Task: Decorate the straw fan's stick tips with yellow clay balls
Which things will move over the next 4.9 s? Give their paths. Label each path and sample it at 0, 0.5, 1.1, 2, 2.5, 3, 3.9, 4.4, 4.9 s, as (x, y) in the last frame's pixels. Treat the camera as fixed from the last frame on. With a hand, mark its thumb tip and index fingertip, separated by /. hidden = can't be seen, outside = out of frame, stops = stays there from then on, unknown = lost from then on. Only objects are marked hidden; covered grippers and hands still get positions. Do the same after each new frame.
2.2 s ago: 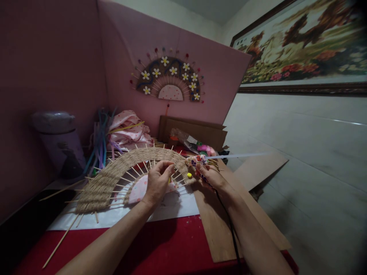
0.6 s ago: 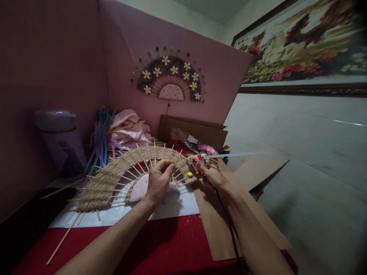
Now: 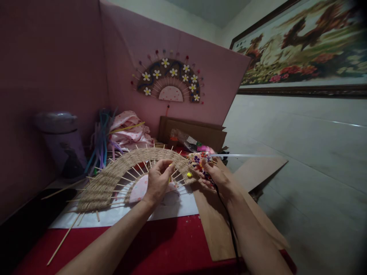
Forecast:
floral-patterned hot glue gun: (200, 160) (199, 160) (198, 161) (210, 150) (198, 147) stops
left hand: (176, 164)/(174, 164) (175, 164)/(175, 166) (176, 165)/(174, 165) (182, 155)/(182, 154) (179, 160)/(182, 158) (183, 161)/(185, 161) (183, 160)/(186, 161) (183, 162)/(187, 164) (185, 164)/(187, 164)
right hand: (201, 159)/(198, 170) (200, 160)/(197, 171) (202, 159)/(198, 171) (205, 152)/(203, 154) (194, 148)/(194, 153) (195, 150)/(193, 156) stops

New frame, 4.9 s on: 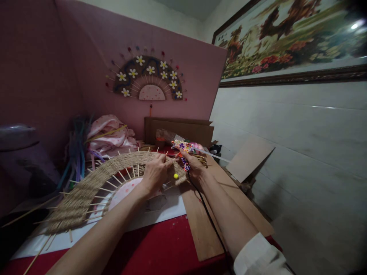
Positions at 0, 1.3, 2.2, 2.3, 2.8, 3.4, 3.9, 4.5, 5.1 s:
floral-patterned hot glue gun: (183, 148) (182, 148) (183, 148) (183, 148) (183, 147) (183, 147) (183, 149) (200, 142) (169, 158)
left hand: (170, 165)/(173, 165) (171, 163)/(172, 162) (170, 164)/(170, 164) (171, 164)/(171, 164) (171, 167)/(171, 166) (167, 167)/(170, 167) (168, 168)/(174, 164) (153, 163)/(158, 157) (141, 164)/(144, 159)
right hand: (180, 149)/(178, 156) (180, 149)/(178, 155) (180, 149)/(178, 155) (180, 149)/(178, 155) (180, 149)/(178, 156) (180, 149)/(178, 156) (181, 149)/(178, 156) (192, 141)/(191, 147) (163, 161)/(169, 172)

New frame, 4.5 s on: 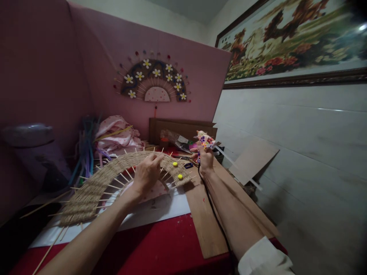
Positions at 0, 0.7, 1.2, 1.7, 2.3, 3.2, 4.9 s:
floral-patterned hot glue gun: (204, 142) (174, 158) (173, 157) (173, 156) (173, 156) (174, 155) (176, 161)
left hand: (158, 162)/(163, 157) (147, 163)/(149, 158) (147, 163)/(150, 160) (136, 156)/(138, 152) (137, 159)/(139, 159) (140, 167)/(142, 160) (144, 167)/(145, 166)
right hand: (197, 141)/(195, 148) (169, 160)/(173, 171) unknown

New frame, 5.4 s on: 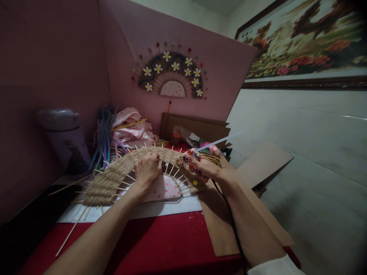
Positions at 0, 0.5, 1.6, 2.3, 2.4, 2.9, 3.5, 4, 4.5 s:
floral-patterned hot glue gun: (191, 157) (191, 158) (191, 158) (191, 158) (191, 158) (193, 154) (197, 147) (205, 142) (212, 155)
yellow clay lump: hidden hidden hidden hidden hidden hidden (158, 156) (161, 156) (166, 158)
left hand: (159, 160)/(159, 159) (159, 160)/(159, 159) (160, 160)/(159, 160) (160, 160)/(159, 160) (160, 160)/(159, 160) (162, 156)/(161, 156) (159, 158)/(162, 151) (168, 156)/(166, 152) (171, 158)/(172, 152)

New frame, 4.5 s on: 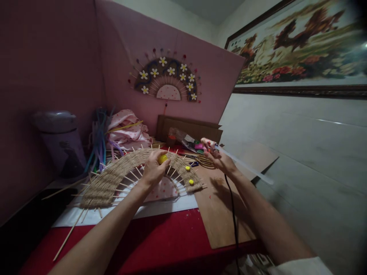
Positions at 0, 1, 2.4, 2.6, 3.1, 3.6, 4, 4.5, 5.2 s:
floral-patterned hot glue gun: (207, 155) (219, 178) stops
yellow clay lump: (163, 159) (166, 157) (173, 165) (174, 166) (172, 171) (166, 164) (166, 165) (171, 170) (167, 168)
left hand: (168, 159)/(169, 153) (171, 158)/(169, 151) (177, 162)/(175, 161) (176, 160)/(176, 161) (179, 166)/(174, 165) (173, 158)/(171, 159) (179, 161)/(176, 166) (176, 157)/(179, 166) (184, 166)/(182, 162)

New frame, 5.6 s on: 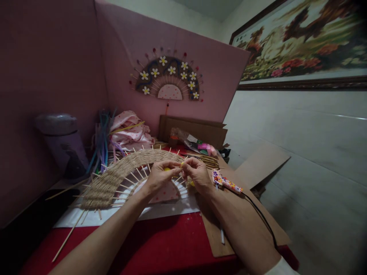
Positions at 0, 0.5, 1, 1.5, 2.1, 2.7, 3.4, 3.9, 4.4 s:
yellow clay lump: (167, 170) (167, 170) (160, 165) (160, 164) (162, 170) (163, 170) hidden hidden (169, 171)
left hand: (183, 168)/(183, 166) (180, 169)/(181, 166) (174, 160)/(172, 163) (174, 159)/(173, 158) (171, 161)/(172, 154) (171, 160)/(170, 156) (174, 160)/(172, 162) (175, 162)/(175, 164) (184, 171)/(184, 166)
right hand: (182, 164)/(184, 168) (183, 162)/(181, 167) (184, 162)/(179, 163) (185, 161)/(183, 164) (183, 163)/(182, 166) (188, 159)/(184, 164) (187, 160)/(183, 157) (184, 164)/(181, 163) (185, 163)/(183, 172)

